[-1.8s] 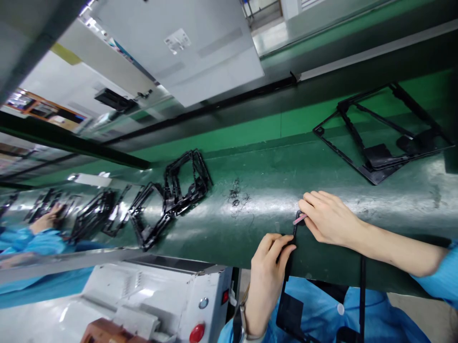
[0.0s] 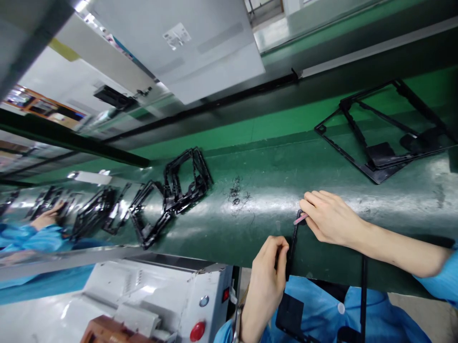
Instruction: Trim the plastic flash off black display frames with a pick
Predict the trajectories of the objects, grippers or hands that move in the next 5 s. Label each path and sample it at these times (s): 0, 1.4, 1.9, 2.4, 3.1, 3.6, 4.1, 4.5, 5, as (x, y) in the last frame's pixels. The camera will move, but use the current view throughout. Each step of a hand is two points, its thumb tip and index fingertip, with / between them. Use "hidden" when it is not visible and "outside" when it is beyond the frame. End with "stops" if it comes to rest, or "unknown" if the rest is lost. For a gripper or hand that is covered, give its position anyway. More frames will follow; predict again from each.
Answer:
black rectangular display frame: (326, 281) (327, 282) (335, 281) (347, 261) (327, 249) (310, 216) (305, 207) (303, 202) (303, 203)
pink-handled metal pick: (301, 219) (301, 219) (305, 219) (314, 217) (337, 181) (369, 256) (362, 185) (339, 180) (339, 180)
left hand: (282, 247)/(287, 254) (252, 218)/(256, 218) (273, 223)/(272, 222) (280, 203)/(266, 186) (271, 239)/(271, 232) (325, 182)/(330, 159) (338, 228)/(340, 175) (341, 225)/(336, 169) (342, 224)/(337, 168)
right hand: (311, 213)/(307, 216) (310, 213)/(308, 217) (313, 211)/(313, 217) (316, 213)/(318, 216) (333, 185)/(324, 175) (372, 261)/(377, 276) (350, 186)/(349, 198) (335, 183)/(335, 192) (333, 186)/(336, 194)

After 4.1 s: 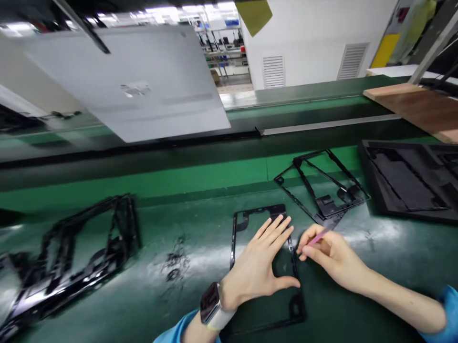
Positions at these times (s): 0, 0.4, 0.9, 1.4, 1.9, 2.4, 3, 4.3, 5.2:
black rectangular display frame: (266, 269) (263, 263) (263, 263) (264, 263) (265, 264) (264, 263) (265, 264) (275, 273) (273, 274)
pink-handled metal pick: (315, 240) (297, 232) (297, 232) (294, 233) (296, 231) (293, 233) (309, 217) (281, 235) (280, 234)
left hand: (301, 289)/(297, 227) (303, 285)/(293, 221) (304, 284)/(293, 221) (305, 285)/(294, 221) (306, 290)/(292, 225) (306, 288)/(293, 223) (302, 277)/(295, 236) (297, 264)/(300, 264) (292, 258)/(290, 267)
right hand: (305, 243)/(306, 253) (293, 237)/(295, 246) (292, 239)/(295, 248) (293, 241)/(294, 249) (295, 240)/(295, 249) (295, 242)/(293, 251) (301, 224)/(298, 226) (293, 233)/(287, 232) (292, 232)/(287, 231)

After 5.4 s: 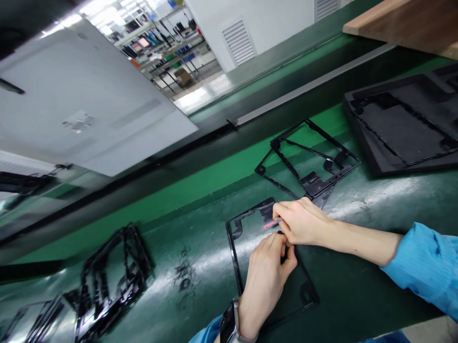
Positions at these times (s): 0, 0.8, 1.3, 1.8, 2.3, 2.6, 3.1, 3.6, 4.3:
black rectangular display frame: (270, 264) (266, 256) (256, 263) (257, 262) stops
pink-handled metal pick: (272, 224) (273, 223) (279, 208) (285, 218) (295, 227) (293, 225) (293, 228) (285, 227) (288, 224)
left hand: (285, 247)/(286, 257) (263, 259)/(267, 261) (203, 260)/(196, 258) (302, 270)/(283, 217) (301, 269)/(289, 222) stops
right hand: (284, 220)/(278, 221) (286, 219)/(278, 220) (274, 216)/(281, 238) (276, 219)/(283, 232) (289, 239)/(287, 243) (290, 239)/(290, 245) stops

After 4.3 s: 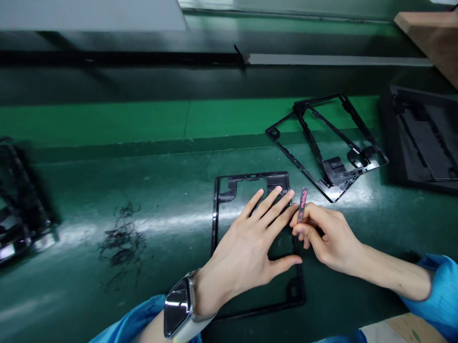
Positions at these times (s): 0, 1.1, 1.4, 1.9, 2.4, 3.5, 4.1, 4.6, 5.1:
black rectangular display frame: (255, 243) (256, 245) (266, 252) (280, 257) (287, 264) (289, 263) (288, 262) (278, 225) (278, 245)
pink-handled metal pick: (302, 209) (316, 194) (290, 200) (271, 206) (266, 209) (266, 211) (264, 212) (266, 209) (269, 209)
left hand: (301, 256)/(300, 204) (300, 259)/(300, 207) (299, 248)/(295, 240) (308, 250)/(303, 243) (305, 252)/(304, 249) (303, 251)/(307, 251) (305, 250)/(309, 248) unknown
right hand: (299, 224)/(304, 233) (305, 213)/(306, 218) (299, 206)/(289, 209) (282, 210)/(281, 209) (283, 209)/(277, 209) (284, 212)/(277, 211) (285, 210)/(277, 211) (274, 215)/(276, 207) (277, 213)/(277, 207)

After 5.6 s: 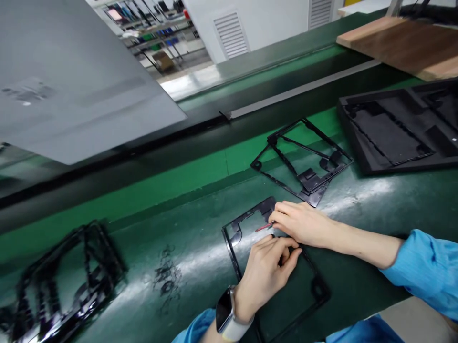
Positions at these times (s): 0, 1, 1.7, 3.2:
black rectangular display frame: (273, 267) (274, 265) (276, 263) (265, 260)
pink-handled metal pick: (265, 227) (266, 224) (271, 220) (292, 225)
left hand: (298, 249)/(297, 252) (279, 251)/(283, 258) (175, 262)/(170, 256) (288, 226)/(279, 195)
right hand: (274, 225)/(275, 225) (274, 224)/(274, 222) (274, 221)/(275, 222) (292, 234)/(302, 245)

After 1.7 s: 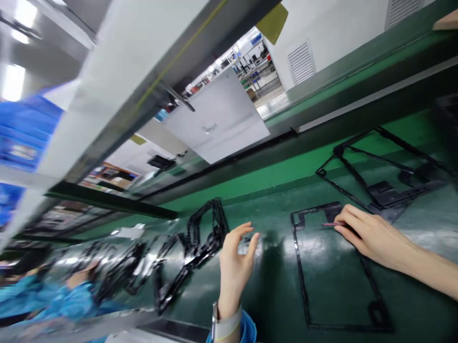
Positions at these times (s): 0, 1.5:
black rectangular display frame: (336, 267) (325, 261)
pink-handled metal pick: (332, 225) (357, 235)
left hand: (259, 235)/(255, 231) (350, 236)/(342, 203)
right hand: (337, 226)/(336, 228) (357, 244)/(369, 258)

